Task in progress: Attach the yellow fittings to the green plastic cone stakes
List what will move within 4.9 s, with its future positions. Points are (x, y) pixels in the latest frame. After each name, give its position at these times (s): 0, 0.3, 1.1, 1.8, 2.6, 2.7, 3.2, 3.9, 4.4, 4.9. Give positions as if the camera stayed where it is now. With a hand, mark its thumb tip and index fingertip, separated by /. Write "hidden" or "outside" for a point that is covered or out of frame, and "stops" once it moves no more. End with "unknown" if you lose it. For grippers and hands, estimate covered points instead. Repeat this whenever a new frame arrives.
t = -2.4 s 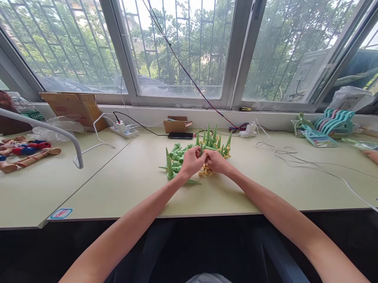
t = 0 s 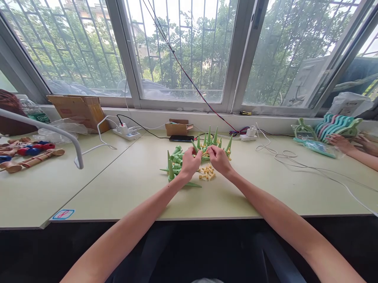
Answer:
right hand: (208, 147)/(210, 155) (205, 150)/(208, 157) (204, 151)/(206, 155) (204, 151)/(207, 157) (202, 152)/(205, 158) (202, 151)/(208, 160) stops

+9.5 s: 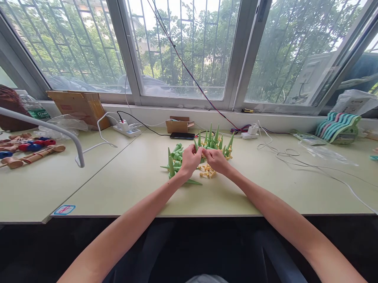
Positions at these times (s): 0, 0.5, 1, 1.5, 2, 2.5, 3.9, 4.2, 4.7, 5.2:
right hand: (202, 149)/(211, 159) (203, 148)/(208, 160) (202, 149)/(210, 161) (202, 149)/(209, 162) (203, 148)/(210, 160) (203, 148)/(210, 160) (201, 152)/(202, 153) (201, 155)/(200, 152) stops

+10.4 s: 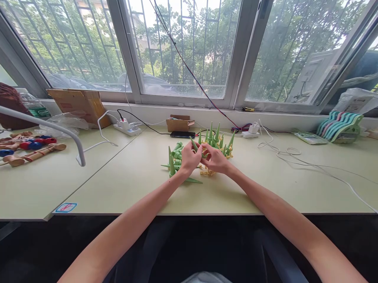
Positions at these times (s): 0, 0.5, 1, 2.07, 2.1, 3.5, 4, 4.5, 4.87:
right hand: (199, 159)/(199, 150) (199, 160)/(198, 153) (199, 160)/(198, 154) (199, 160)/(199, 154) (199, 160)/(199, 154) (199, 159)/(198, 153) (204, 148)/(203, 154) (206, 147)/(212, 157) (206, 147)/(213, 157)

